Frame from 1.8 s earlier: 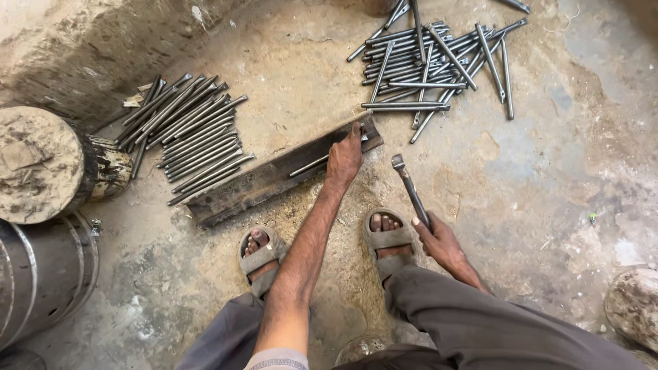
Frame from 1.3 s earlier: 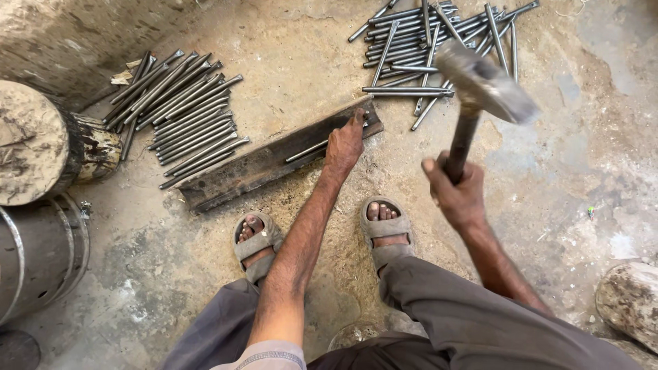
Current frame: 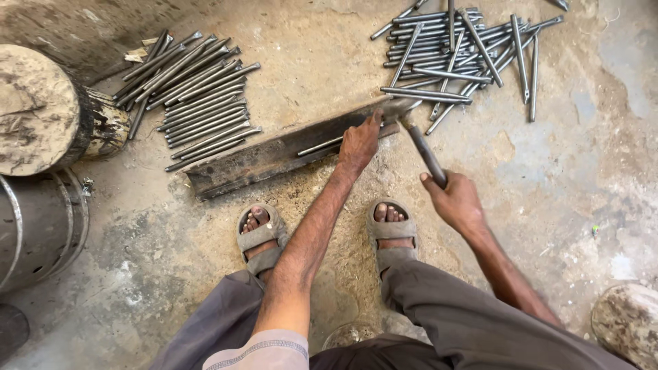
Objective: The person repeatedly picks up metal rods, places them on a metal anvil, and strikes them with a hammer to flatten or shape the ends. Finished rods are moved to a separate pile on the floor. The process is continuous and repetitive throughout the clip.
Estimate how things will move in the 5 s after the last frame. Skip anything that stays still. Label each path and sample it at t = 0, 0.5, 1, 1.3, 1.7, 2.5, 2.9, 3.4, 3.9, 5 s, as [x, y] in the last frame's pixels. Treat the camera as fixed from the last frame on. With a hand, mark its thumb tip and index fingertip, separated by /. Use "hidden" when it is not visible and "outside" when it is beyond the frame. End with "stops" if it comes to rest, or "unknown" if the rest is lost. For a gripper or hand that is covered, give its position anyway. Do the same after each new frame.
hammer: [418, 142] [423, 135] [436, 136] [416, 142] [447, 139] [432, 154] [435, 185] [418, 180] [433, 173] [417, 176]
small steel punch: hidden [380, 120] [380, 119] [380, 117] [384, 117] [379, 119] [379, 165] [384, 108] [378, 112] [390, 132]
left hand: [369, 129]/[377, 101] [370, 130]/[381, 103] [370, 129]/[378, 100] [370, 129]/[379, 100] [371, 132]/[379, 103] [369, 128]/[367, 111] [372, 167]/[369, 158] [374, 115]/[369, 106] [370, 122]/[366, 111] [371, 133]/[375, 121]
right hand: [427, 178]/[431, 189] [432, 170]/[439, 184] [442, 178]/[448, 191] [427, 167]/[436, 179] [436, 167]/[443, 174] [432, 194]/[439, 201] [429, 213]/[432, 223] [418, 210]/[422, 219] [439, 204]/[433, 218] [425, 200]/[419, 216]

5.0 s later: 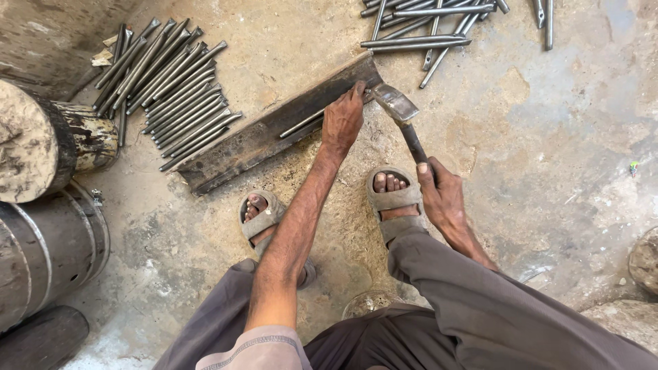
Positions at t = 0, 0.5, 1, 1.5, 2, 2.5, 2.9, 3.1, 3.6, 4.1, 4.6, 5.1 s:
hammer: [409, 135] [424, 132] [397, 119] [448, 120] [424, 140] [403, 133] [394, 122] [436, 125] [425, 140] [385, 130] [396, 128] [422, 118]
steel rod with flattened end: [315, 117] [315, 117] [315, 117] [315, 117] [321, 116] [344, 128] [342, 130] [344, 129] [343, 129] stops
small steel punch: [365, 92] hidden hidden hidden [382, 138] stops
left hand: [357, 93]/[360, 78] [354, 93]/[361, 78] [353, 91]/[358, 73] [367, 103]/[365, 89] [322, 121]/[309, 110] [340, 137]/[340, 138] [340, 142]/[333, 135] [340, 145]/[333, 138] [339, 145]/[332, 138] [338, 143]/[331, 135] stops
right hand: [420, 161]/[418, 178] [427, 151]/[422, 157] [419, 148]/[422, 160] [453, 158]/[443, 178] [434, 169]/[429, 190] [418, 156]/[422, 169] [414, 145]/[415, 159] [441, 161]/[425, 168] [424, 157]/[414, 160] [400, 149]/[406, 165] [411, 152]/[413, 171] [433, 160]/[420, 172]

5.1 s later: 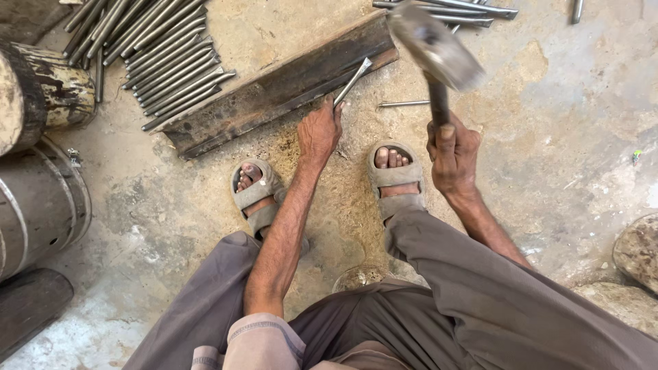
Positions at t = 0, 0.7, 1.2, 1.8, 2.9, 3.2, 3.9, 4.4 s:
hammer: [437, 87] [383, 108] [427, 97] [440, 119] [423, 126] [423, 120] [420, 121] [420, 124]
steel rod with flattened end: [343, 92] [343, 89] [344, 92] [383, 71] hidden hidden hidden hidden
left hand: [339, 108]/[329, 98] [337, 105]/[329, 96] [343, 106]/[333, 103] [377, 100]/[374, 121] outside [358, 2]/outside [153, 46]/[132, 13] [233, 74]/[227, 64]
right hand: [445, 134]/[428, 146] [405, 126]/[409, 141] [445, 128]/[435, 152] [437, 145]/[439, 159] [423, 152]/[431, 153] [422, 146]/[431, 151] [419, 149]/[432, 147] [421, 153]/[431, 152]

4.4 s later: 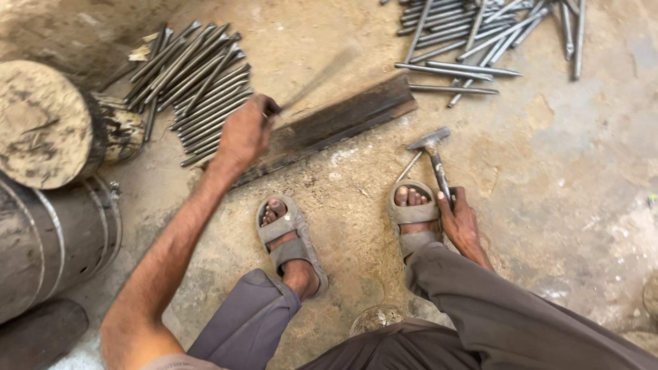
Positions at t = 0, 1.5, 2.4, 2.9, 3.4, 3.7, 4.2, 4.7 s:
hammer: [439, 170] [462, 171] stops
steel rod with flattened end: [308, 87] [366, 120] [355, 126] stops
small steel punch: [409, 165] [409, 165] [413, 166] [415, 161] [380, 105] [386, 95] stops
left hand: [272, 123]/[268, 114] [317, 142]/[314, 134] [413, 178]/[401, 159] [414, 172]/[402, 145] [376, 110]/[378, 100] [383, 101]/[375, 87] [387, 106]/[379, 84] [385, 105]/[383, 85]
right hand: [442, 196]/[450, 196] [467, 194]/[454, 205] stops

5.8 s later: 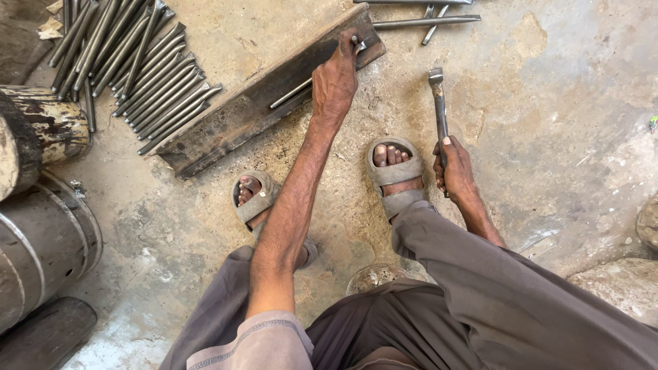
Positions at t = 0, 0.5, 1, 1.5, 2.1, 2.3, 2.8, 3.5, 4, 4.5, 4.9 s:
hammer: [440, 111] [443, 113] [458, 105] [435, 83] [463, 62] [421, 60] [446, 55] [415, 61] [431, 57] [479, 53] [491, 52]
small steel punch: [355, 41] [358, 39] [371, 40] [370, 39] [371, 38] [369, 39] stops
left hand: [350, 53]/[340, 37] [349, 51]/[352, 27] [349, 54]/[364, 27] [350, 51]/[363, 27] [349, 52]/[364, 23] [351, 52]/[360, 23] stops
right hand: [448, 139]/[436, 153] [445, 138]/[440, 146] [462, 131]/[451, 144] [448, 121]/[443, 133] [465, 102]/[454, 105] [445, 99]/[449, 112] [460, 94]/[464, 105] [435, 101]/[441, 112] [444, 87]/[452, 104] [472, 104]/[463, 110] [481, 108]/[469, 98]

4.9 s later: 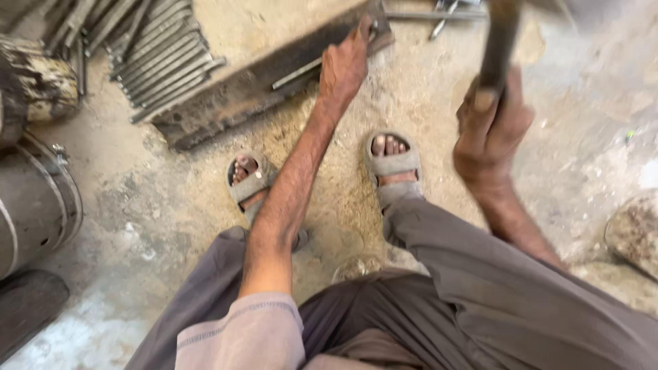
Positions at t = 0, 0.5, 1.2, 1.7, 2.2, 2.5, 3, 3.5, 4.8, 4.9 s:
hammer: [500, 43] [447, 52] [458, 83] [439, 88] [429, 86] [414, 91] [392, 88] [393, 77] [390, 85] [402, 73]
steel rod with flattened end: [315, 65] [315, 65] [315, 65] [322, 62] [353, 65] [341, 80] [326, 76] [334, 75] [335, 84] [336, 81]
small steel punch: [372, 28] [372, 26] [386, 94] [356, 94] stops
left hand: [355, 39]/[367, 7] [357, 40]/[367, 7] [387, 108]/[379, 97] [319, 69]/[304, 52] [342, 84]/[337, 73] [328, 95]/[325, 86] [316, 88]/[309, 78] [324, 90]/[318, 86] [328, 101]/[321, 88] [330, 100]/[320, 86]
right hand: [486, 96]/[473, 88] [447, 80]/[445, 75] [462, 114]/[447, 135] [445, 117]/[433, 139] [437, 114]/[428, 137] [425, 117]/[421, 138] [403, 110]/[403, 124] [405, 100]/[408, 115] [400, 104]/[406, 112] [414, 99]/[419, 108]

